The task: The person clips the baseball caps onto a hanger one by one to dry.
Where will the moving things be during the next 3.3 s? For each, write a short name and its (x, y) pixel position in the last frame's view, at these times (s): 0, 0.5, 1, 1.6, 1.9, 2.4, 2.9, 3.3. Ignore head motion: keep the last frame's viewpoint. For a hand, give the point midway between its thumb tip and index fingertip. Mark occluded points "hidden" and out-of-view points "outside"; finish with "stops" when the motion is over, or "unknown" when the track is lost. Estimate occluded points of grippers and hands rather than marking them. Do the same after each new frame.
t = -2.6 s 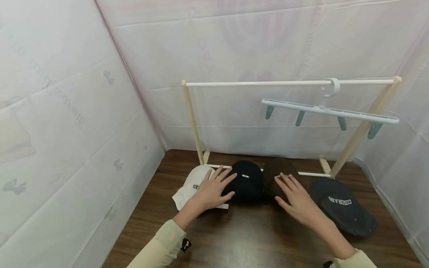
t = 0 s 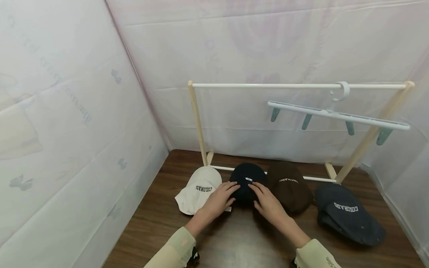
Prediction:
left hand: (233, 193) (233, 191) (234, 190) (232, 188) (231, 187) (231, 183) (230, 179) (231, 176)
right hand: (247, 194) (246, 192) (247, 191) (247, 188) (247, 188) (248, 185) (249, 181) (250, 179)

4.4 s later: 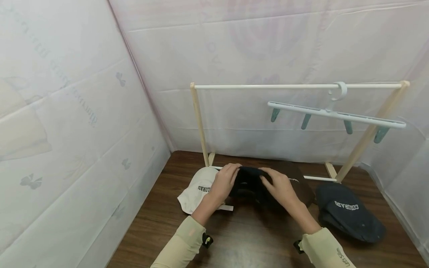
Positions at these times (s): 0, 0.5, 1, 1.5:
black baseball cap: (252, 185) (254, 185) (259, 184) (267, 182)
left hand: (236, 168) (237, 164) (242, 163) (250, 161)
right hand: (254, 173) (250, 175) (257, 170) (267, 165)

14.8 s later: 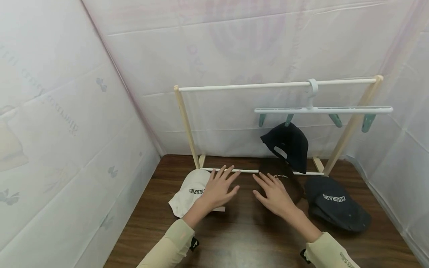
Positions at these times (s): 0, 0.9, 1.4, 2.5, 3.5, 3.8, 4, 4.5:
right hand: (248, 184) (231, 188) (225, 190) (205, 200) (198, 208) (198, 209) (195, 208) (194, 202)

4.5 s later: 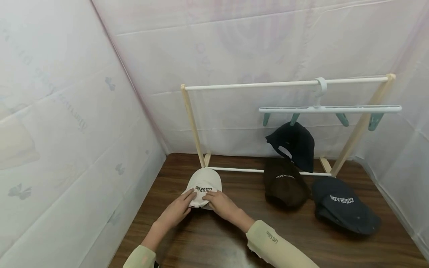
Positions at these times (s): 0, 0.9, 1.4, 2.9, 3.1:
white Colorado baseball cap: (203, 188) (204, 189) (204, 188) (222, 181) (224, 181)
left hand: (188, 202) (185, 199) (188, 194) (203, 175) (206, 174)
right hand: (199, 201) (202, 199) (205, 193) (223, 173) (225, 173)

